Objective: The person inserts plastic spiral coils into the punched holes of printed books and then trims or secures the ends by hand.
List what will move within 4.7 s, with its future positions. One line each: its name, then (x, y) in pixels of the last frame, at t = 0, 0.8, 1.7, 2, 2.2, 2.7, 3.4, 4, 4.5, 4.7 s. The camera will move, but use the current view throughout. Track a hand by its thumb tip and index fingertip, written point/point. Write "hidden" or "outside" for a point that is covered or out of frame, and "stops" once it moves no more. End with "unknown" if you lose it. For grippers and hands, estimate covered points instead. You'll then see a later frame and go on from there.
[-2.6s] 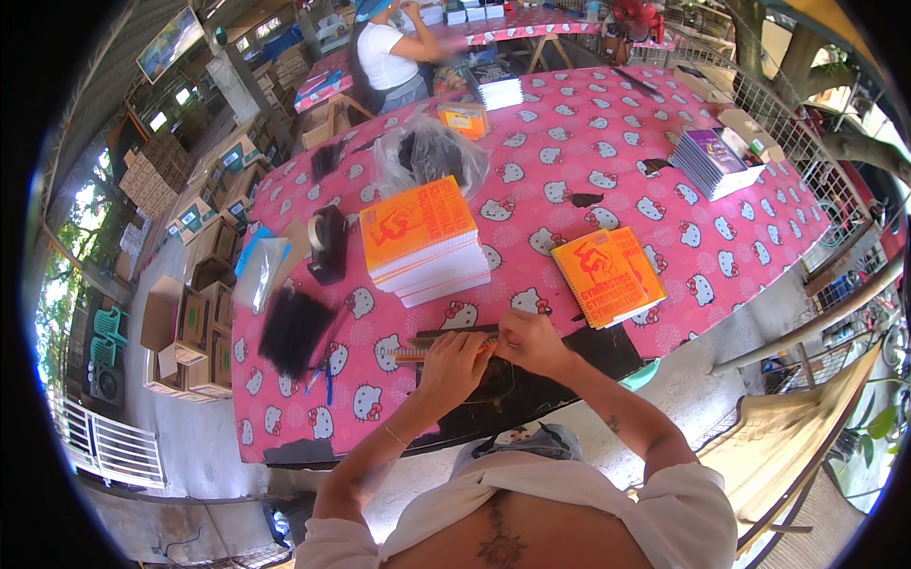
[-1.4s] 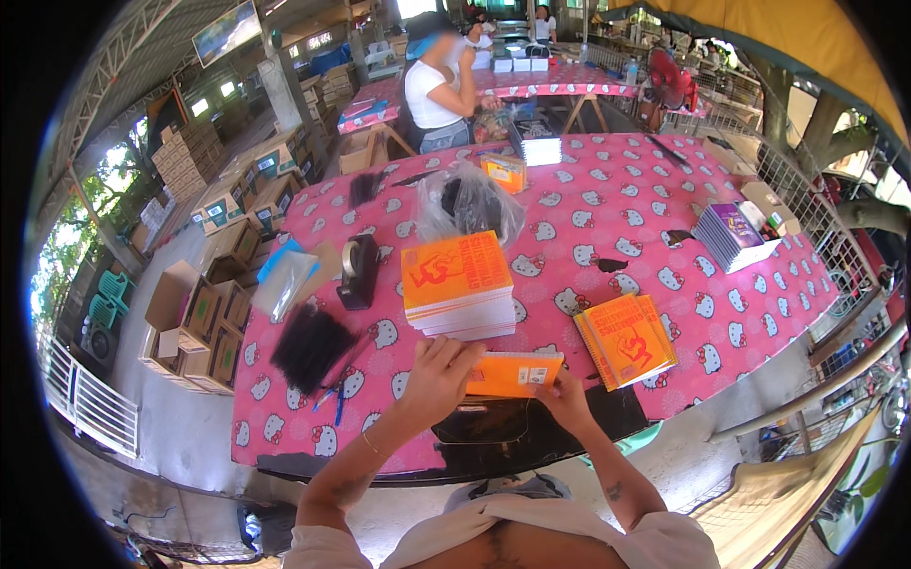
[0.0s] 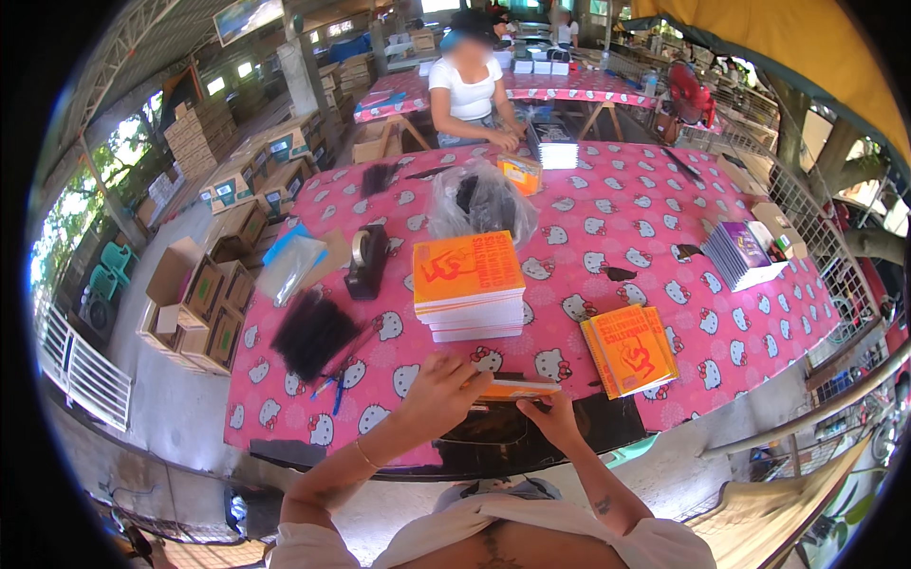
black plastic spiral coil: hidden (347, 333) (430, 387) (437, 381) (444, 380) (439, 381) (438, 386) (457, 378) (464, 382) (470, 381)
left hand: (471, 391)/(489, 372) (356, 339)/(353, 325) (437, 391)/(433, 381) (439, 383)/(435, 371) (447, 386)/(446, 372) (436, 394)/(437, 378) (438, 390)/(439, 376) (452, 391)/(449, 382) (477, 402)/(449, 361) (480, 407)/(459, 365)
right hand: (518, 405)/(523, 385) (527, 399)/(546, 369) (457, 383)/(455, 378) (459, 389)/(457, 380) (460, 386)/(459, 380) (450, 388)/(450, 379) (455, 389)/(454, 374) (480, 392)/(473, 378) (486, 392)/(478, 380) (505, 397)/(490, 383)

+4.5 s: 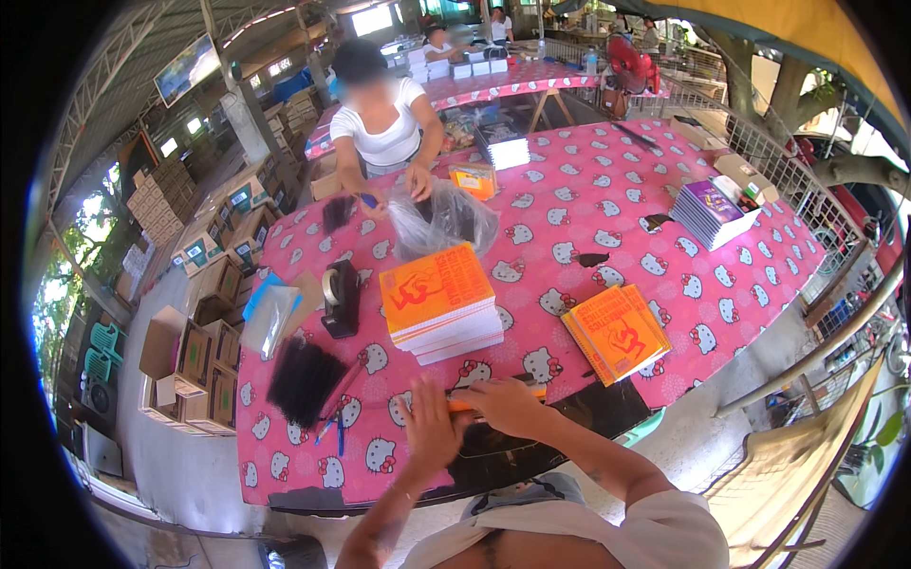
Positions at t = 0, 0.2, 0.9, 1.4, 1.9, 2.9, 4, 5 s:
orange book: (490, 398) (490, 401) (485, 399) (493, 399) (487, 398) (484, 405) (489, 407) (620, 329)
black plastic spiral coil: (453, 401) (458, 400) (467, 394) (481, 394) (477, 394) (481, 399) (490, 403) (591, 345)
left hand: (470, 418)/(433, 384) (474, 422)/(444, 387) (504, 438)/(486, 401) (483, 407)/(479, 384) (510, 413)/(481, 371) (540, 439)/(523, 397) (534, 404)/(529, 397) (421, 328)/(424, 315)
right hand: (474, 408)/(463, 398) (495, 408)/(477, 398) (490, 395)/(483, 368) (514, 407)/(507, 393) (510, 401)/(509, 391) (518, 411)/(508, 394) (545, 400)/(539, 392) (619, 373)/(614, 346)

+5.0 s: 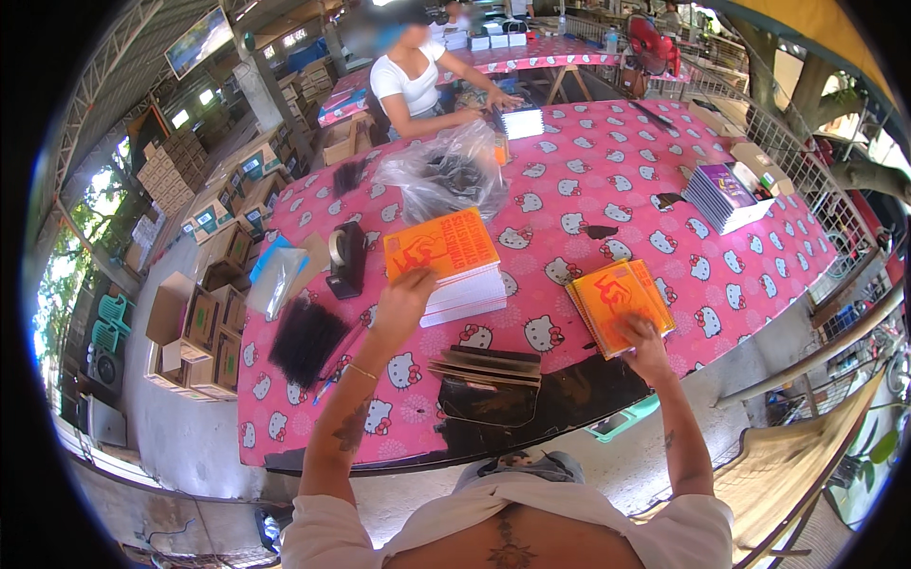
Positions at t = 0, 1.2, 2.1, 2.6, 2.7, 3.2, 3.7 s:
orange book: (440, 248) (520, 373) (505, 367) stops
black plastic spiral coil: hidden hidden (344, 341) (373, 334) (392, 349) (436, 377) (438, 369)
left hand: (427, 287)/(430, 274) (488, 363)/(503, 355) (361, 341)/(354, 338) (390, 338)/(386, 327) (407, 345)/(404, 330) (439, 380)/(439, 373) (437, 369)/(431, 366)
right hand: (623, 348)/(620, 320) (533, 391)/(538, 379) (532, 377)/(541, 350) (462, 389)/(455, 365) (454, 379)/(448, 365) (455, 373)/(456, 365) (452, 372)/(455, 363)

